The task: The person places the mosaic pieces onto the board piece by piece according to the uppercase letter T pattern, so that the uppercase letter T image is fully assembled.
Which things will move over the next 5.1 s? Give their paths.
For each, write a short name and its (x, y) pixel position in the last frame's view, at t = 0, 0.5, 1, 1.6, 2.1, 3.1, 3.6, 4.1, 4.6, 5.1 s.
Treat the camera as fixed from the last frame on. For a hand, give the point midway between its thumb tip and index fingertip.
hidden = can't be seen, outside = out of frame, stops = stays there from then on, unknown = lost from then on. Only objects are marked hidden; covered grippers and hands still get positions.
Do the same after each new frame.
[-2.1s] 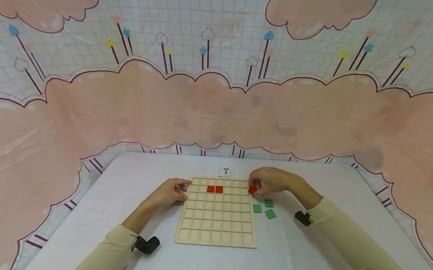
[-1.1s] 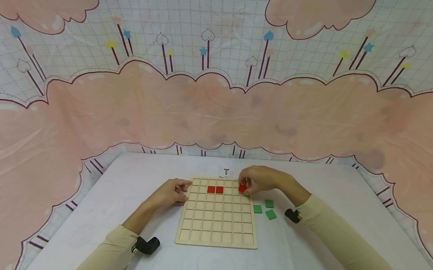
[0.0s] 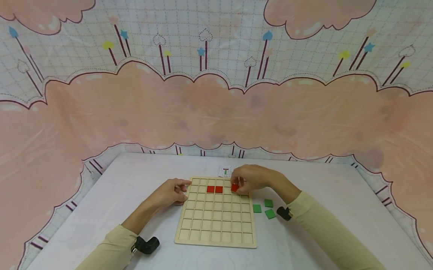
right hand: (229, 190) (225, 191) (223, 191) (224, 190) (232, 189) (253, 199) (260, 202) stops

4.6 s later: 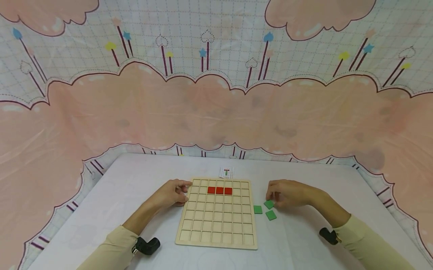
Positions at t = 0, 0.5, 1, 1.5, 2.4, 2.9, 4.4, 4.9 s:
green square tile: (269, 204) (267, 203) (266, 203) (266, 203) (264, 201) (259, 199) (242, 196) (237, 195)
right hand: (266, 204) (264, 203) (262, 204) (261, 204) (260, 203) (255, 200) (238, 198) (232, 197)

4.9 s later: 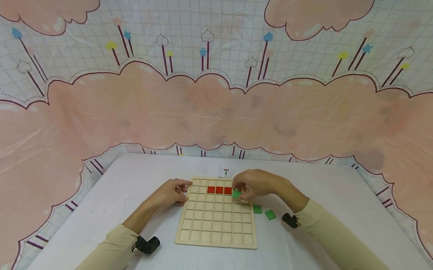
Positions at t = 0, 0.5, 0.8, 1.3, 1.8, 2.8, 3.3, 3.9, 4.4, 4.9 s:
green square tile: (237, 194) (232, 194) (230, 194) (226, 196) (222, 196) stops
right hand: (232, 196) (228, 196) (225, 197) (221, 197) (218, 197) (216, 197) (217, 197) (229, 195) (242, 199) (249, 204)

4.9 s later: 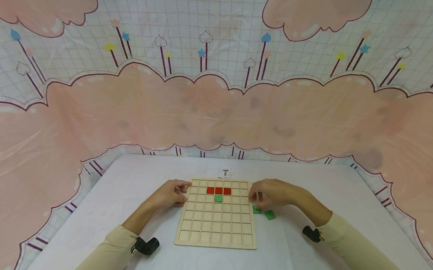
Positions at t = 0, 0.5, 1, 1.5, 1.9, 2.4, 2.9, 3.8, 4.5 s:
green square tile: (257, 210) (256, 209) (258, 207) (259, 206) (259, 206) (258, 206) (258, 205) (249, 200) (240, 199)
right hand: (248, 204) (252, 210) (253, 208) (254, 208) (254, 208) (254, 208) (253, 207) (244, 203) (234, 201)

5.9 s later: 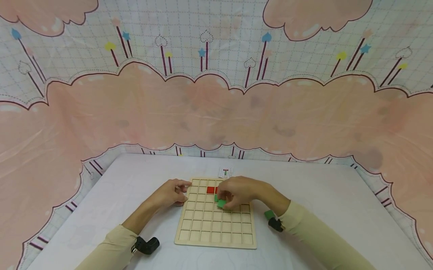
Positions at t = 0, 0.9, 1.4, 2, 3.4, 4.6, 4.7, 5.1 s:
right hand: (217, 205) (214, 207) (223, 203) (241, 205) (261, 213) stops

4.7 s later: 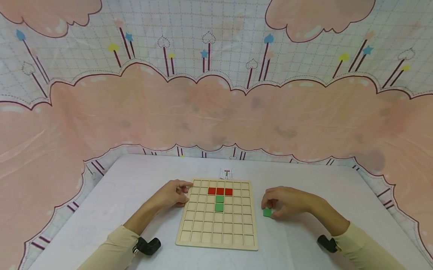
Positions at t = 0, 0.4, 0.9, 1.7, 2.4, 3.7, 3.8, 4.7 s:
green square tile: (267, 212) (267, 212) (267, 212) (258, 206) (250, 204) (235, 208) (234, 209) (225, 215)
right hand: (263, 213) (262, 213) (263, 213) (255, 206) (245, 206) (231, 210) (230, 210) (221, 215)

